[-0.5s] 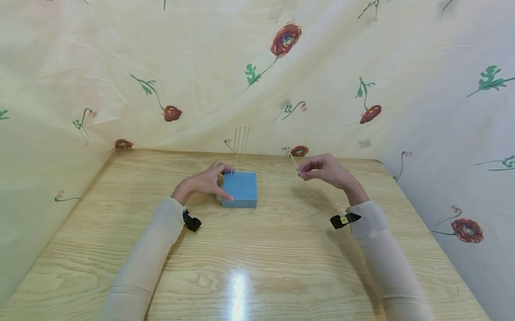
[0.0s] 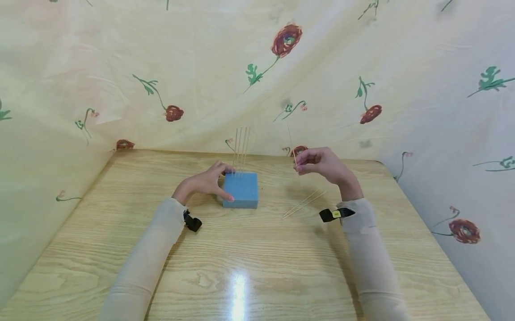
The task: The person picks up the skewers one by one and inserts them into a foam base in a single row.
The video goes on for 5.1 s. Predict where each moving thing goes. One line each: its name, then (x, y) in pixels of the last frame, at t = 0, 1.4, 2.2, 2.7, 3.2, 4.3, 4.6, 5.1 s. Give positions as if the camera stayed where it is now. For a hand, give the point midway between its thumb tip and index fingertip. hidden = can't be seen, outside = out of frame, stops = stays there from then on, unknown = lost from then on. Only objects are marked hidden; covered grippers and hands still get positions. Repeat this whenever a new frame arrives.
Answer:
thin wooden skewer: (293, 153) (276, 143) (263, 142) (259, 142) (255, 145) (251, 148) stops
right hand: (305, 166) (282, 154) (270, 153) (264, 153) (261, 153) (258, 155) stops

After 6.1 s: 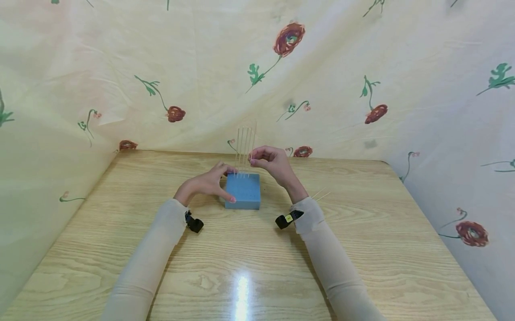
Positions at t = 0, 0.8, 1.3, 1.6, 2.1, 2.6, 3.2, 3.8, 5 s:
right hand: (259, 160) (258, 160) (258, 161) (258, 161) (258, 161) (258, 162) (257, 163) (257, 163) (275, 164)

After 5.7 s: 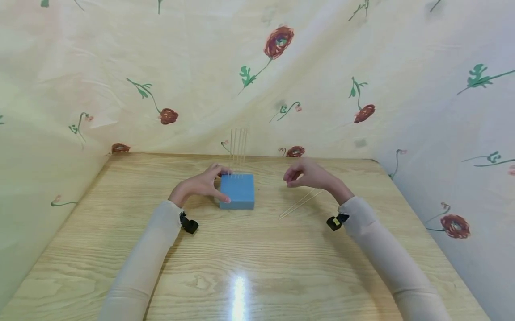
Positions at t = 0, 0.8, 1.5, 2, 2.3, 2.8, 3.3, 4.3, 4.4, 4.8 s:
thin wooden skewer: (297, 204) (297, 204) (297, 200) (295, 198) (295, 198) (297, 198) (296, 198) (294, 190) (294, 189) (289, 181)
right hand: (295, 183) (308, 196) (310, 197) (313, 197) (314, 196) (313, 195) (311, 196) (307, 191) (307, 190) (303, 183)

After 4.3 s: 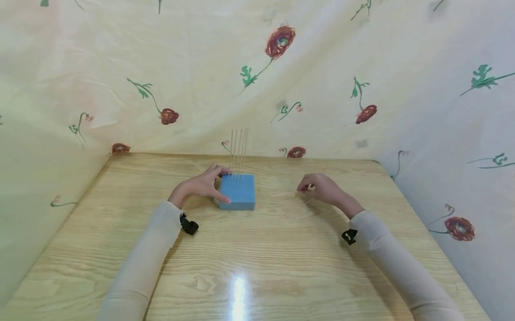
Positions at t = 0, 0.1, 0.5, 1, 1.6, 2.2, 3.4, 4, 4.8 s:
thin wooden skewer: (295, 192) (295, 191) (290, 183) (283, 171) (274, 155) (268, 145) (261, 148) (257, 147) (253, 150)
right hand: (308, 192) (308, 191) (304, 184) (296, 175) (283, 161) (276, 151) (266, 155) (264, 155) (258, 157)

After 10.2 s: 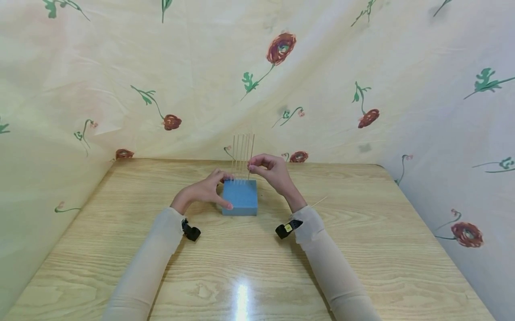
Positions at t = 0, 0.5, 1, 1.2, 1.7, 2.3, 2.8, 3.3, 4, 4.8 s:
right hand: (257, 166) (257, 166) (258, 167) (258, 167) (257, 167) (262, 163) (272, 154) (284, 171) (311, 200) (315, 211)

